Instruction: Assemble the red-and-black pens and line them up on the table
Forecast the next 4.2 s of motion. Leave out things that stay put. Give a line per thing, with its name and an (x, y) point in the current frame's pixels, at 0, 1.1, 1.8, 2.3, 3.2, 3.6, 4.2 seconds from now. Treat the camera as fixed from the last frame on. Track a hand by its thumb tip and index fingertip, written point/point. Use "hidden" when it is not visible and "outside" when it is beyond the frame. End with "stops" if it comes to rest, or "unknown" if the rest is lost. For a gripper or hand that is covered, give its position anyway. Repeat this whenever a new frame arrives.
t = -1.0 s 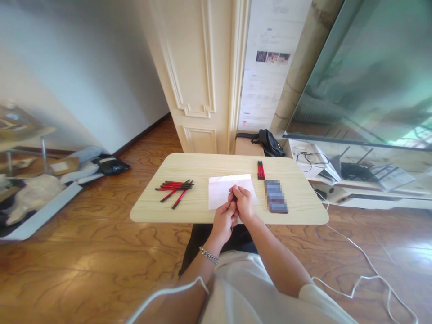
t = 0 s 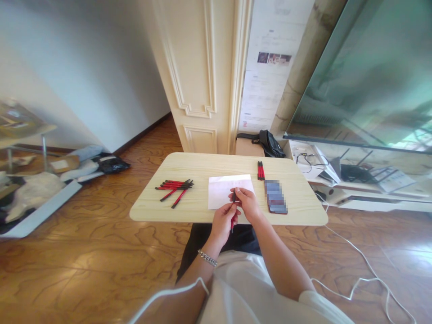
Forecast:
red pen barrel: (234, 219) (233, 220) (229, 218) (224, 223) stops
black pen tip section: (234, 195) (233, 197) (231, 195) (231, 181) (226, 192) stops
small pen spring: hidden hidden hidden hidden (227, 200) (234, 188) (233, 191)
left hand: (237, 206)/(239, 211) (236, 207)/(238, 205) (233, 206)/(235, 204) (227, 210)/(229, 208) stops
right hand: (236, 190)/(233, 192) (235, 191)/(233, 193) (233, 191)/(230, 189) (232, 175)/(232, 177) (227, 197)/(227, 199) (234, 186)/(234, 191) (234, 189)/(236, 194)

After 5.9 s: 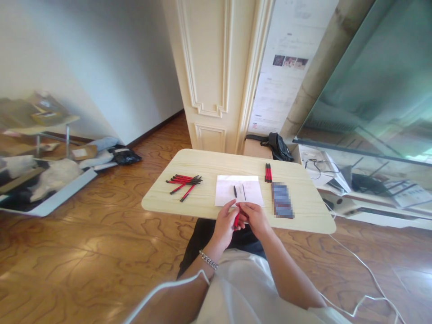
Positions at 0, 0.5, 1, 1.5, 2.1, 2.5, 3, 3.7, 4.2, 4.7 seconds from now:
red pen barrel: (237, 218) (239, 222) (237, 220) (237, 215) (252, 188) (249, 189) (252, 192) (252, 193) (253, 190) (248, 190)
left hand: (239, 207)/(237, 200) (243, 209)/(242, 202) (240, 207)/(240, 204) (237, 207)/(234, 202) (236, 205)/(235, 202) (226, 202)/(228, 200) (228, 205)/(230, 203) (225, 197)/(225, 195) (227, 198)/(227, 197) (240, 199)/(238, 191)
right hand: (242, 204)/(236, 207) (245, 201)/(242, 200) (247, 191)/(245, 192) (243, 212)/(242, 212) (253, 193)/(253, 193) (251, 193)/(252, 195) (256, 190)/(255, 192) (267, 189)/(262, 193) (252, 188)/(254, 191) (247, 183)/(245, 187)

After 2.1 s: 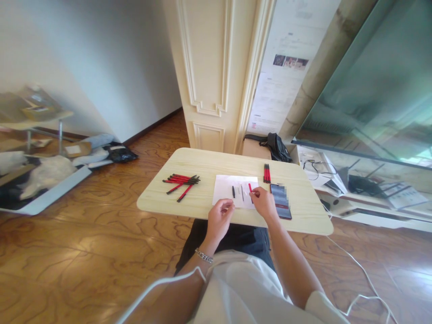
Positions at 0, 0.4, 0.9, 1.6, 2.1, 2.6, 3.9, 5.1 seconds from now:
red pen barrel: (250, 189) (248, 190) (250, 193) (251, 194) (252, 191) (246, 191) (237, 200) (232, 204)
left hand: (234, 206)/(233, 202) (225, 203)/(227, 200) (226, 205)/(229, 204) (224, 197)/(224, 196) (226, 199)/(226, 198) (239, 200)/(237, 191) (243, 203)/(242, 196) (238, 206)/(238, 200)
right hand: (252, 194)/(252, 193) (250, 194)/(250, 196) (255, 191)/(254, 193) (266, 190)/(261, 194) (251, 189)/(253, 192) (246, 184)/(244, 187) (249, 191)/(246, 188) (244, 190)/(246, 191)

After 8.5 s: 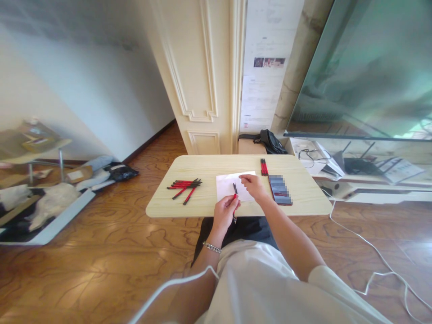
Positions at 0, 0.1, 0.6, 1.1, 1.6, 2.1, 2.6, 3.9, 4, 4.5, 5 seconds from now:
red pen barrel: (234, 200) (235, 200) (237, 201) (236, 201) (234, 200) (232, 200) (235, 201) (238, 211) (238, 211) (239, 212) (238, 203)
black pen tip section: (234, 187) (234, 187) (234, 187) (234, 187) (234, 187) (237, 183) (240, 177) (241, 192) (241, 192) (241, 194) hidden
left hand: (239, 199)/(239, 198) (240, 200)/(240, 198) (241, 201)/(242, 199) (241, 201)/(242, 200) (238, 200)/(239, 199) (236, 200)/(237, 199) (239, 201)/(241, 201) (241, 201)/(245, 203) (241, 202)/(245, 204) (241, 204)/(246, 205) (243, 204)/(240, 204)
right hand: (242, 179)/(239, 179) (244, 177)/(241, 177) (242, 179)/(241, 180) (241, 182)/(239, 184) (238, 186)/(237, 187) (237, 177)/(236, 177) (242, 173)/(241, 171) (242, 187)/(239, 186) (242, 187)/(239, 186) (244, 191)/(241, 189) (240, 193)/(244, 196)

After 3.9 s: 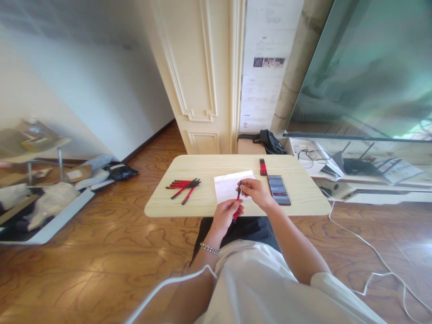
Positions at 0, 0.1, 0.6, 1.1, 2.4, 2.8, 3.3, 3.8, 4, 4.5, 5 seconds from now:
red pen barrel: (236, 211) (236, 211) (237, 212) (236, 203) (240, 213) (241, 213) (241, 214) (237, 203) (237, 197) (273, 182) (273, 182)
black pen tip section: (239, 192) (239, 192) (240, 194) hidden (241, 194) (241, 196) (241, 198) (225, 189) (217, 192) (260, 196) (260, 197)
left hand: (239, 201)/(243, 203) (240, 202)/(243, 204) (239, 204)/(244, 205) (242, 204)/(238, 204) (244, 204)/(244, 206) (244, 205)/(244, 206) (244, 207)/(244, 208) (235, 198)/(234, 197) (231, 194)/(231, 194) (232, 198)/(230, 195) (235, 198)/(234, 196)
right hand: (240, 187)/(238, 186) (241, 187)/(238, 186) (242, 191)/(239, 189) (239, 193)/(243, 196) (240, 192)/(241, 191) (240, 191)/(240, 193) (239, 192)/(241, 197) (246, 191)/(241, 189) (242, 202)/(241, 197) (284, 171)/(274, 180) (282, 171)/(274, 180)

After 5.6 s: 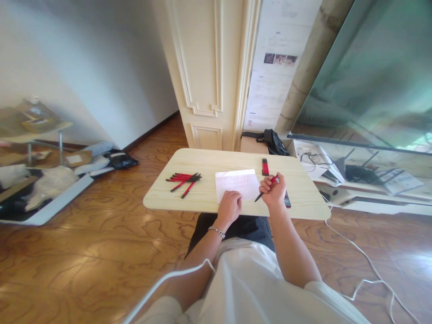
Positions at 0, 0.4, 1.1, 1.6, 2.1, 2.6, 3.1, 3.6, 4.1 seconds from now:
red pen barrel: (271, 183) (262, 185) (262, 191) (260, 191) (269, 186) (274, 182) (271, 176) (255, 185) (249, 198)
black pen tip section: (259, 196) (250, 187) (249, 190) (248, 191) (253, 192) (261, 193) (262, 190) (236, 186) (238, 184)
left hand: (242, 200)/(246, 200) (242, 199)/(245, 199) (242, 198)/(246, 197) (242, 198)/(246, 197) (242, 198)/(246, 198) (240, 199)/(245, 199) (240, 200)/(244, 201) (244, 192)/(246, 188) (244, 190)/(244, 192)
right hand: (282, 171)/(273, 179) (277, 173)/(262, 181) (251, 191)/(250, 192) (250, 191)/(248, 193) (260, 182)/(255, 188) (286, 173)/(270, 185) (281, 167)/(269, 170) (262, 184)/(261, 184) (250, 203)/(249, 199)

